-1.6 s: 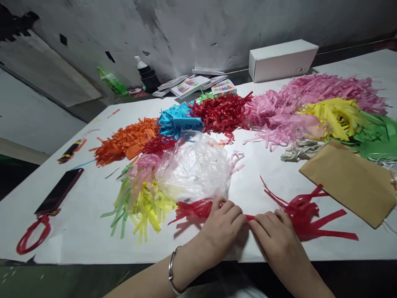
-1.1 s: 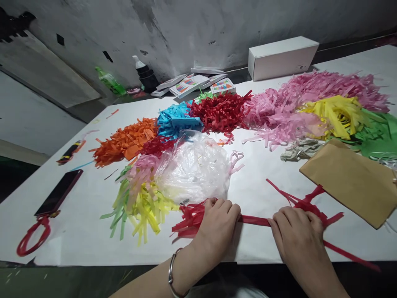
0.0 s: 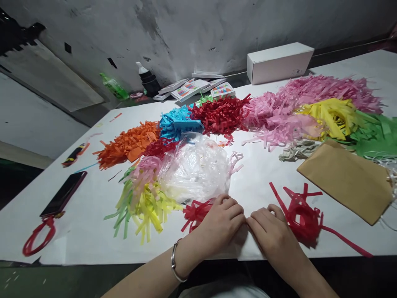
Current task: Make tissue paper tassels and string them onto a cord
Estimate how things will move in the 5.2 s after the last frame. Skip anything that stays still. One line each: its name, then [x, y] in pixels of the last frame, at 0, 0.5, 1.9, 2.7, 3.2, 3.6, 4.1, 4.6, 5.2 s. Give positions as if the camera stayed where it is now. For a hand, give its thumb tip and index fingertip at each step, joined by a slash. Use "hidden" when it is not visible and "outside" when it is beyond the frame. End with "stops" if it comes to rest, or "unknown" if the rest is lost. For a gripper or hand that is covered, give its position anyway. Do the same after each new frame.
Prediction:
red fringed tissue paper tassel: [247, 220] [256, 227] [249, 247] [200, 223] [215, 192] [213, 190] [207, 193] [207, 195] [211, 195]
left hand: [242, 220]/[244, 224] [241, 222]/[242, 227] [257, 273]/[246, 267] [173, 209]/[182, 211] [189, 196]/[192, 194] [193, 166]/[197, 168] [191, 171]/[196, 169] [191, 173]/[194, 173] [192, 177]/[196, 175]
right hand: [257, 222]/[250, 232] [282, 232]/[273, 232] [259, 258]/[249, 255] unknown

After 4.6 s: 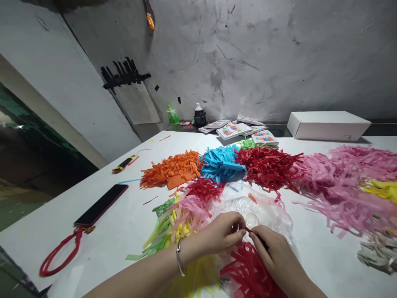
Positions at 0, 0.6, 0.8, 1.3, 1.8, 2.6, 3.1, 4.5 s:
red fringed tissue paper tassel: [248, 269] [254, 272] [252, 274] [244, 267] [206, 249] [203, 224] stops
left hand: [241, 234]/[245, 236] [242, 241]/[248, 241] [246, 242]/[251, 243] [237, 239]/[239, 246] [172, 227]/[177, 235] [229, 159]/[228, 161] [227, 167]/[226, 166] unknown
right hand: [252, 232]/[250, 244] [255, 237]/[258, 253] [253, 240]/[253, 254] [246, 246]/[247, 257] [234, 254]/[226, 241] [233, 171]/[233, 174] [227, 167]/[230, 171] [231, 176]/[234, 179]

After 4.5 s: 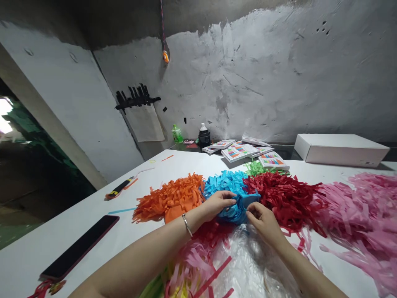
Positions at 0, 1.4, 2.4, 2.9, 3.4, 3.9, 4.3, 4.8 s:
stack of blue fringed tissue paper: [230, 196] [228, 194] [228, 195] [222, 191] [225, 186] stops
blue fringed tissue paper sheet: hidden hidden hidden [290, 189] [335, 222] outside hidden hidden
right hand: [244, 211]/[247, 216] [256, 209]/[256, 212] [258, 198]/[256, 203] [318, 182]/[313, 184] [390, 227]/[378, 221] unknown

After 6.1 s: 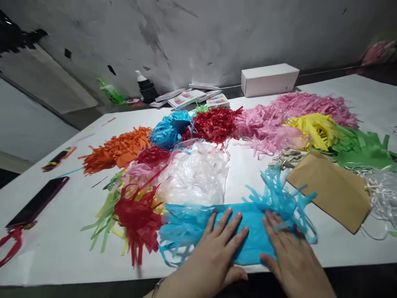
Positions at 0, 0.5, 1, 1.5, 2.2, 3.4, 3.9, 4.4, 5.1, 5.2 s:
blue fringed tissue paper sheet: [243, 233] [240, 227] [247, 229] [246, 232] [246, 230] [242, 234] [222, 203] [231, 216] [244, 236] [244, 236]
blue fringed tissue paper sheet: hidden hidden hidden hidden hidden hidden [256, 190] [253, 175] stops
left hand: [248, 277]/[254, 230] [226, 260]/[237, 246] [240, 249]/[246, 252] [234, 225]/[235, 233] [236, 214]/[233, 214] [220, 212]/[228, 214] [196, 194]/[208, 191] unknown
right hand: [260, 251]/[261, 221] [277, 243]/[276, 219] [271, 262]/[260, 246] [273, 237]/[264, 232] [269, 233]/[256, 225] [275, 250]/[272, 229] [232, 240]/[238, 215] [273, 207]/[267, 195] [312, 240]/[303, 215] [314, 242]/[306, 215]

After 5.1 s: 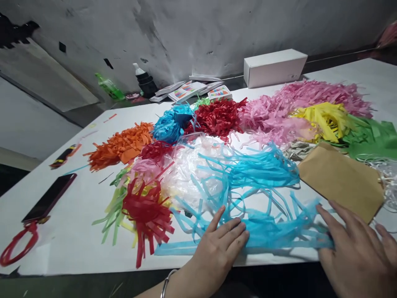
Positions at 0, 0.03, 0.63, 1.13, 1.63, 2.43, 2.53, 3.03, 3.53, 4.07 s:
left hand: [238, 242]/[252, 235] [238, 241]/[252, 235] [237, 247]/[250, 238] [243, 244]/[254, 233] [233, 236]/[240, 238] [236, 229]/[240, 223] [235, 230]/[241, 235] [235, 229]/[234, 236] [241, 231]/[245, 232] [241, 232]/[243, 239]
right hand: [322, 233]/[312, 209] [324, 236]/[317, 210] [338, 211]/[330, 199] [257, 245]/[252, 223] [268, 238]/[263, 237] [257, 231]/[249, 233] [251, 232]/[246, 233] [281, 237]/[274, 235] [268, 237]/[259, 232] [275, 243]/[263, 242]

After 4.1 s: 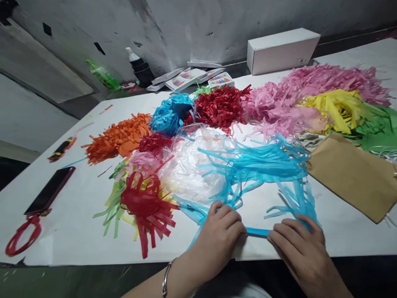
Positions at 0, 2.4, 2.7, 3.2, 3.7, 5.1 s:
blue fringed tissue paper sheet: [256, 233] hidden [196, 179] [196, 182] [194, 186] [191, 193]
left hand: [244, 227]/[246, 234] [157, 155]/[164, 157] [188, 153]/[192, 154] [193, 156]/[197, 154] [192, 158]/[193, 158] [148, 153]/[163, 159]

